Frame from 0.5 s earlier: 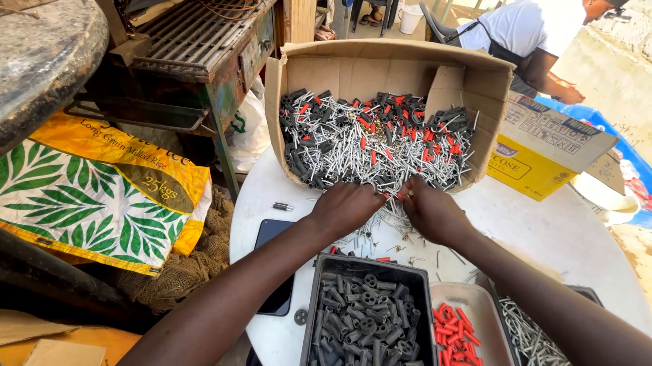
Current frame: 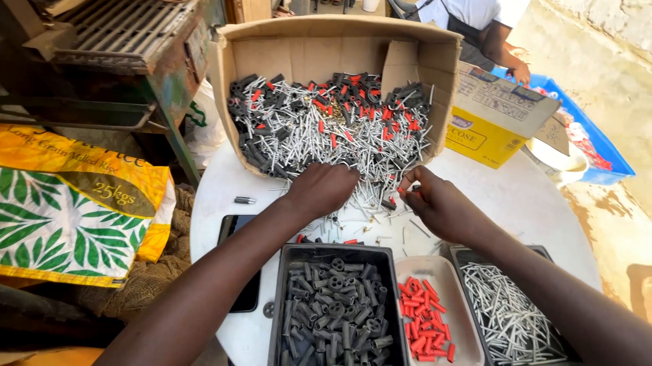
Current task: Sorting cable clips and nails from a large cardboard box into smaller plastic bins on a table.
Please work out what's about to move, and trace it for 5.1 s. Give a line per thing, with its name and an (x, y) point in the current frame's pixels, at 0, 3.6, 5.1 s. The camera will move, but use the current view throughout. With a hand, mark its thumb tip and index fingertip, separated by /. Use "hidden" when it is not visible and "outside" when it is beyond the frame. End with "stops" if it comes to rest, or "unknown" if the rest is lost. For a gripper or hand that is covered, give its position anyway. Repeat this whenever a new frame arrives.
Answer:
left hand: (347, 184)/(347, 189) (278, 222)/(297, 214) (290, 163)/(291, 172)
right hand: (411, 197)/(405, 193) (393, 235)/(393, 233) (346, 174)/(346, 179)

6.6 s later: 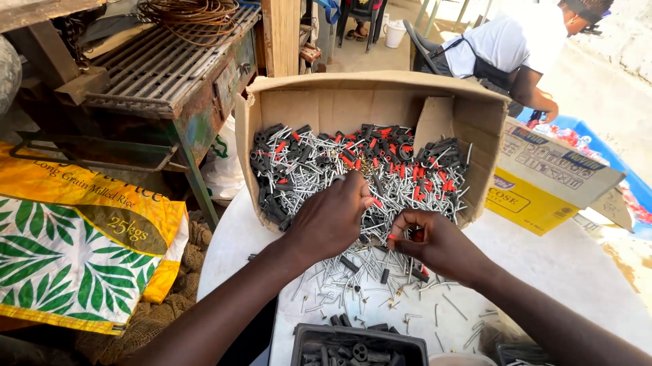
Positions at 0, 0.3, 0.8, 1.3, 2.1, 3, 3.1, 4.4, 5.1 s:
bunch of red plastic clips: (364, 199) (336, 209) (281, 218) hidden hidden (367, 268) hidden hidden hidden
bunch of red plastic clips: (405, 236) (416, 206) hidden hidden (413, 232) (463, 306) (475, 344) hidden hidden
left hand: (362, 201)/(362, 198) (339, 194)/(345, 199) (283, 191)/(297, 212) (344, 220)/(346, 248) (353, 247)/(355, 246) (378, 247)/(383, 263) (417, 290)/(414, 297) (351, 262)/(361, 261) (354, 244)/(366, 238)
right hand: (389, 241)/(390, 240) (407, 203)/(397, 197) (391, 196)/(387, 202) (374, 212)/(377, 203) (408, 224)/(400, 232) (442, 326)/(446, 329) (471, 356)/outside (421, 280)/(423, 278) (380, 282)/(384, 274)

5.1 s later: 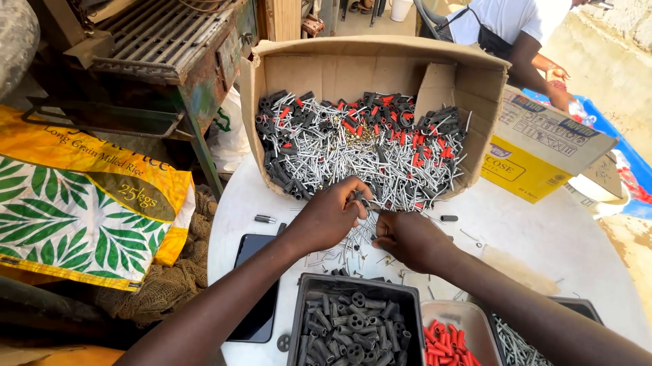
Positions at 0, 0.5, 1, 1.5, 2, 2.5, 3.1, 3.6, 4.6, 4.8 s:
bunch of black plastic clips: (360, 197) (364, 190) (367, 182) (371, 174) (379, 175) (378, 237) hidden hidden hidden hidden
bunch of black plastic clips: (375, 239) (447, 203) (408, 221) (413, 229) (419, 240) (427, 253) hidden hidden hidden hidden
left hand: (356, 204)/(367, 199) (367, 192)/(369, 195) (372, 187)/(374, 188) (385, 149)/(385, 171) (393, 173)/(394, 193) (382, 249)/(382, 254) (348, 217)/(343, 229) (366, 200)/(367, 206) (375, 200)/(370, 202) (369, 191)/(366, 202)
right hand: (379, 242)/(383, 235) (443, 188)/(431, 193) (408, 227)/(414, 223) (458, 204)/(463, 223) (459, 213)/(463, 209) (431, 260)/(433, 269) (420, 212)/(415, 216) (390, 207)/(386, 197) (394, 212)/(393, 208) (388, 212)/(389, 212)

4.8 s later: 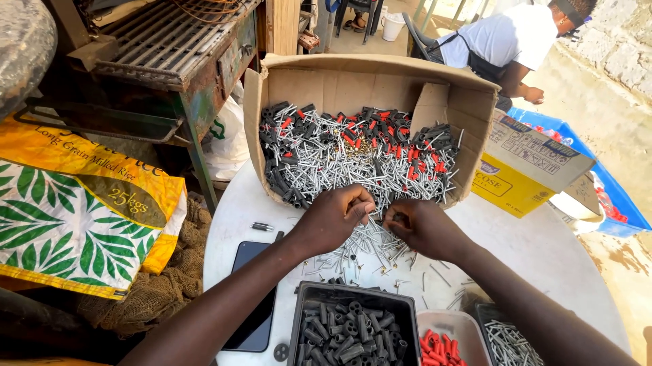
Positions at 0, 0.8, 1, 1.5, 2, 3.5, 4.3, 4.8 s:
left hand: (371, 204)/(368, 214) (358, 215)/(361, 224) (353, 213)/(356, 222) (345, 208)/(351, 219) (322, 195)/(337, 207) (325, 214)/(329, 229) (354, 224)/(366, 217) (341, 226)/(348, 212)
right hand: (387, 225)/(388, 224) (382, 235)/(384, 236) (381, 229)/(380, 229) (372, 231)/(375, 227) (410, 200)/(395, 200) (386, 209)/(384, 208) (378, 199)/(377, 208) (367, 205)/(373, 202)

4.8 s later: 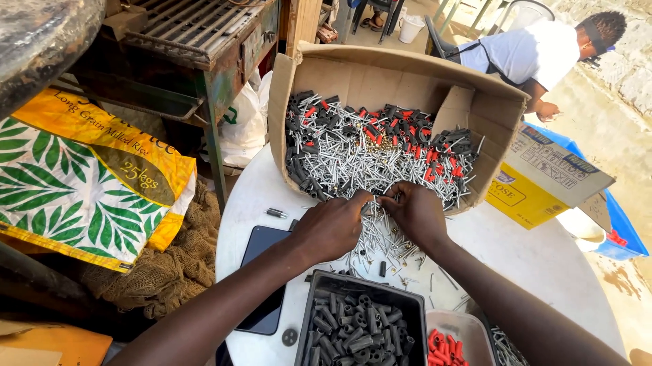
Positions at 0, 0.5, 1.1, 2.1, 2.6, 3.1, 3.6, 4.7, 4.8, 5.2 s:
black connector with metal pins: (276, 212) (276, 212) (276, 212) (276, 212) (276, 212) (276, 212) (276, 212) (386, 247) (391, 253) (397, 264)
small black plastic tube: (293, 225) (293, 225) (293, 225) (293, 225) (283, 213) (273, 201) (262, 188) hidden hidden hidden
left hand: (358, 219)/(365, 206) (362, 222)/(361, 219) (385, 262)/(377, 256) (368, 277)/(355, 286) (321, 218)/(319, 215) (302, 223)/(302, 217) (284, 197)/(280, 196) (385, 244)/(380, 241) (387, 251)/(381, 246) (379, 265)/(385, 266)
right hand: (382, 201)/(388, 199) (380, 202)/(384, 193) (411, 194)/(409, 194) (440, 355)/(420, 348) (494, 318)/(482, 315) unknown

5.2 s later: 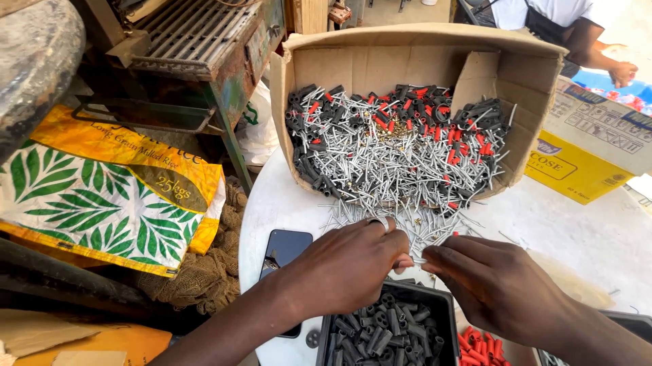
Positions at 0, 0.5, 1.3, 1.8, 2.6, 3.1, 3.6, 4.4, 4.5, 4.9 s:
bunch of black plastic clips: hidden (329, 201) hidden hidden (319, 183) (297, 188) hidden hidden hidden hidden
left hand: (389, 267)/(395, 268) (328, 185)/(342, 201) (319, 191)/(333, 177) (327, 194)/(329, 192) (307, 146)/(328, 173) (320, 172)/(320, 189) (315, 193)/(315, 187) (309, 193)/(311, 187) (307, 193)/(309, 186) (305, 202)/(306, 190)
right hand: (439, 280)/(423, 260) (422, 235)/(425, 233) (371, 179)/(367, 180) (376, 179)/(370, 183) (384, 187)/(383, 178) (373, 195)/(360, 189) (343, 205)/(344, 194) (349, 203)/(350, 194) (347, 207)/(341, 195) (349, 211)/(337, 197)

